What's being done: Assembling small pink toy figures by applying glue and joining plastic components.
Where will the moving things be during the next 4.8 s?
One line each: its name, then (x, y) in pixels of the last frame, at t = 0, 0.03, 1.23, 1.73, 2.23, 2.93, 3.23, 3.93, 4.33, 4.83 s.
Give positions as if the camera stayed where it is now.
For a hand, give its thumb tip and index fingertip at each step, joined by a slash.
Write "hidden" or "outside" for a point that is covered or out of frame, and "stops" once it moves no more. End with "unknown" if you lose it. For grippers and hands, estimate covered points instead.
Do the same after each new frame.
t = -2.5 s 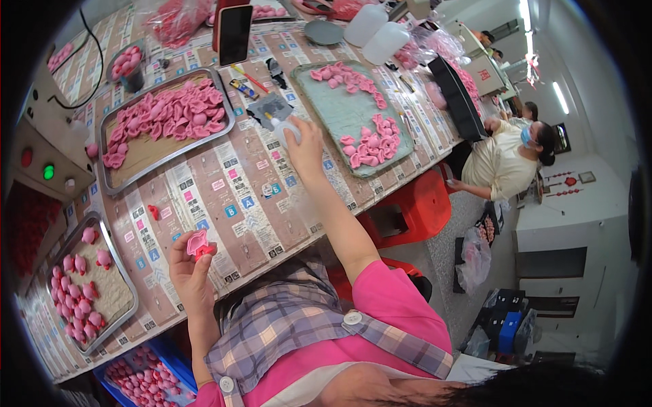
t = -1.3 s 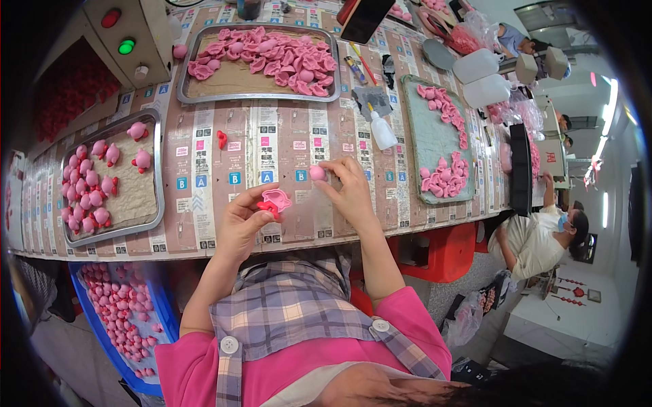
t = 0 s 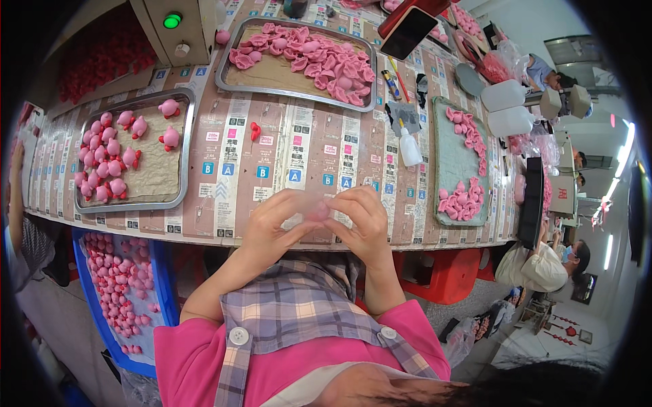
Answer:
pink half shell with red feet: (312, 211) (312, 211) (301, 201) (302, 201) (304, 201) (309, 194) (312, 189) (308, 187) (312, 189) (323, 200)
pink domed half shell: (322, 211) (322, 211) (296, 196) (297, 196) (299, 195) (306, 189) (309, 184) (306, 182) (310, 184) (323, 200)
left hand: (318, 224)/(318, 204) (317, 223)/(319, 203) (280, 195)/(296, 184) (282, 194)/(299, 184) (288, 197)/(304, 183) (291, 189)/(310, 178) (294, 186)/(311, 174) (296, 186)/(311, 171) (290, 183)/(313, 176) (321, 212)/(315, 171)
right hand: (325, 221)/(331, 202) (325, 221)/(331, 202) (284, 212)/(305, 192) (286, 209)/(303, 190) (295, 206)/(306, 190) (299, 199)/(311, 181) (300, 196)/(312, 176) (301, 192)/(313, 175) (303, 195)/(316, 177) (322, 211)/(336, 182)

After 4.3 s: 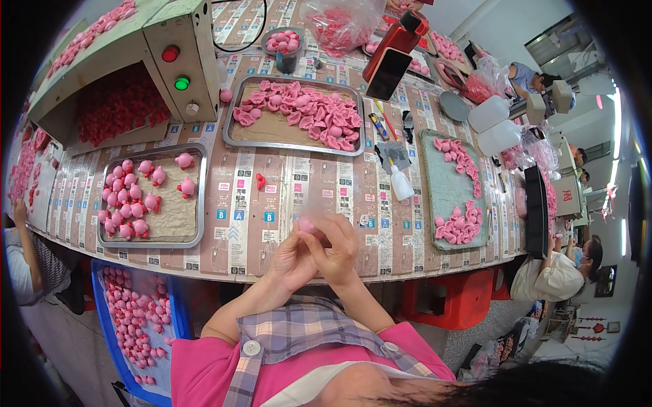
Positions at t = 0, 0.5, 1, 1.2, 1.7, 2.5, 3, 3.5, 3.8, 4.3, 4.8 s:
pink half shell with red feet: (306, 226) (315, 235) (313, 237) (312, 235) (314, 240) (205, 201) (177, 214) stops
pink domed half shell: (306, 223) (317, 235) (316, 241) (314, 236) (314, 239) (205, 198) (177, 213) stops
red plastic feet piece: (261, 181) (261, 181) (261, 181) (261, 181) (261, 181) (261, 181) (258, 184) (297, 206) (323, 220) (327, 225) (320, 232)
left hand: (291, 224)/(312, 218) (319, 248)/(312, 213) (320, 248)/(312, 213) (320, 252)/(310, 212) (314, 250)/(314, 226) (218, 208)/(207, 195) (254, 133)/(254, 126) (273, 113)/(275, 104) (274, 108)/(272, 105) (308, 233)/(305, 221) (284, 216)/(290, 203)
right hand: (303, 234)/(313, 217) (321, 247)/(330, 220) (318, 250)/(322, 232) (318, 249)/(323, 226) (325, 245)/(312, 223) (328, 227)/(324, 213) (265, 197)/(256, 188) (293, 224)/(292, 219) (314, 226)/(313, 217) (313, 232)/(316, 219) (308, 238)/(315, 223)

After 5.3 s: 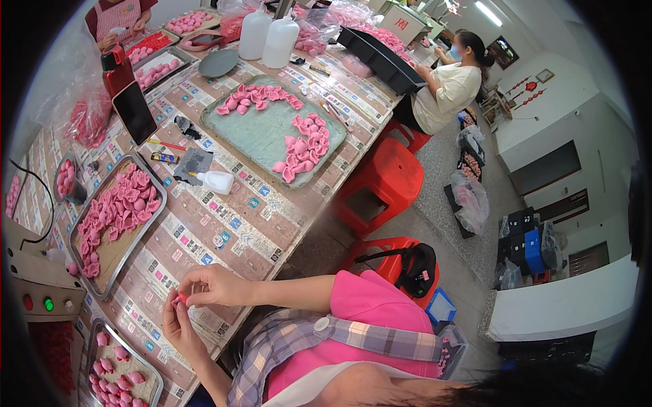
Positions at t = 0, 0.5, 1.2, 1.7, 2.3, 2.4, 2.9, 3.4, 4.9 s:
red plastic feet piece: (181, 298) (180, 299) (193, 292) (193, 284) (194, 298) (196, 299) (198, 289) hidden (192, 301)
pink hollow half shell: (176, 303) (179, 305) (189, 302) (194, 295) (194, 306) (198, 305) (199, 292) (205, 292) (188, 293)
left hand: (179, 303)/(175, 291) (180, 306)/(176, 298) (195, 308)/(185, 296) (205, 305)/(186, 288) (197, 306)/(194, 297) (203, 308)/(196, 299) (207, 301)/(195, 289) (213, 299)/(200, 289) (199, 303)/(186, 285)
right hand: (189, 303)/(186, 294) (189, 306)/(179, 294) (201, 300)/(191, 292) (197, 293)/(188, 282) (202, 301)/(195, 292) (204, 305)/(198, 293) (213, 294)/(203, 287) (213, 294)/(206, 286) (202, 302)/(192, 292)

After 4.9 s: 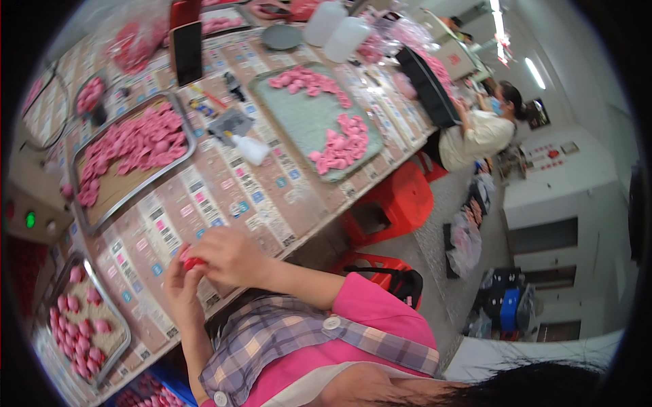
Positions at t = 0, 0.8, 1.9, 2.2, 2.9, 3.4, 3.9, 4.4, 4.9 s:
white glue squeeze bottle: (251, 150) (251, 147) (217, 261) (213, 263) (218, 251) (214, 253) (220, 251) (222, 252) (219, 260)
red plastic feet piece: (193, 264) (196, 270) (204, 276) (204, 276) (204, 275) (203, 275) (198, 274) stops
pink hollow half shell: (187, 253) (189, 262) (199, 265) (199, 264) (198, 264) (198, 265) (191, 266) stops
left hand: (195, 267)/(185, 245) (196, 272)/(181, 251) (208, 277)/(192, 249) (208, 276)/(193, 249) (206, 277)/(192, 250) stops
right hand: (201, 268)/(194, 254) (247, 157)/(263, 150) (219, 283)/(221, 238) (215, 284)/(219, 241) (223, 273)/(233, 218) (217, 273)/(226, 223) (227, 270)/(240, 219) (225, 271)/(237, 220) (226, 273)/(237, 228)

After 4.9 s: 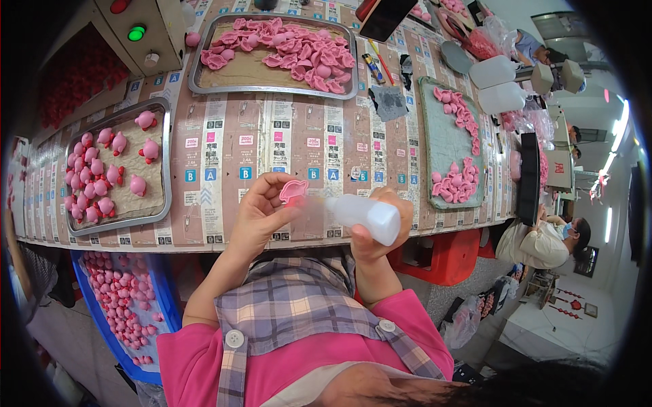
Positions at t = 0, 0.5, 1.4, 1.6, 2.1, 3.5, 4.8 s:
white glue squeeze bottle: (365, 216) (408, 130) stops
pink hollow half shell: (293, 190) (282, 189) (281, 188) (286, 190) (291, 192) (302, 207) (297, 199)
pink domed half shell: hidden hidden (371, 164) (351, 172) (345, 170) (311, 207) (297, 194)
left hand: (300, 211)/(292, 180) (285, 206)/(279, 176) (281, 204)/(273, 174) (289, 208)/(284, 176) (292, 207)/(290, 177) (304, 218)/(305, 193) (281, 204)/(297, 178)
right hand: (349, 228)/(381, 197) (401, 129)/(412, 127) (380, 166)/(384, 148) (355, 183)/(362, 163) (346, 179)/(354, 165) (315, 219)/(312, 196) (292, 210)/(305, 190)

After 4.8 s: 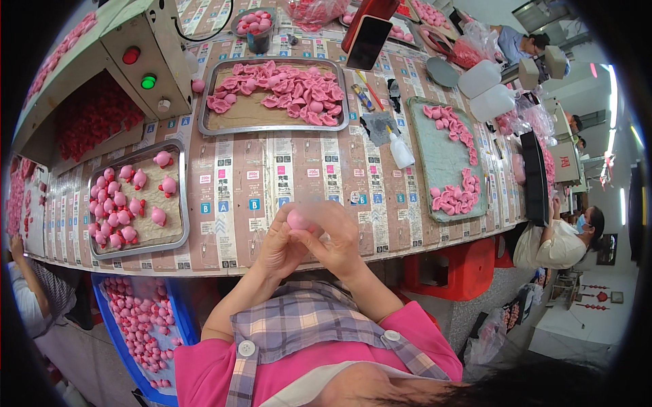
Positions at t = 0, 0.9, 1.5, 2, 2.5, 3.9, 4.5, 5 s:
red plastic feet piece: hidden hidden hidden (297, 226) (291, 221) (314, 232) hidden hidden
pink hollow half shell: (298, 222) (304, 219) (302, 222) (303, 235) (304, 227) (301, 237) stops
pink domed half shell: (297, 218) (304, 215) (305, 222) (306, 237) (307, 227) (300, 235) stops
right hand: (294, 232)/(303, 213) (301, 223)/(307, 212) (313, 234)/(313, 212) (308, 243)/(307, 227) (306, 238)/(317, 214) (299, 254)/(292, 217) (298, 250)/(299, 221) (295, 250)/(300, 224)

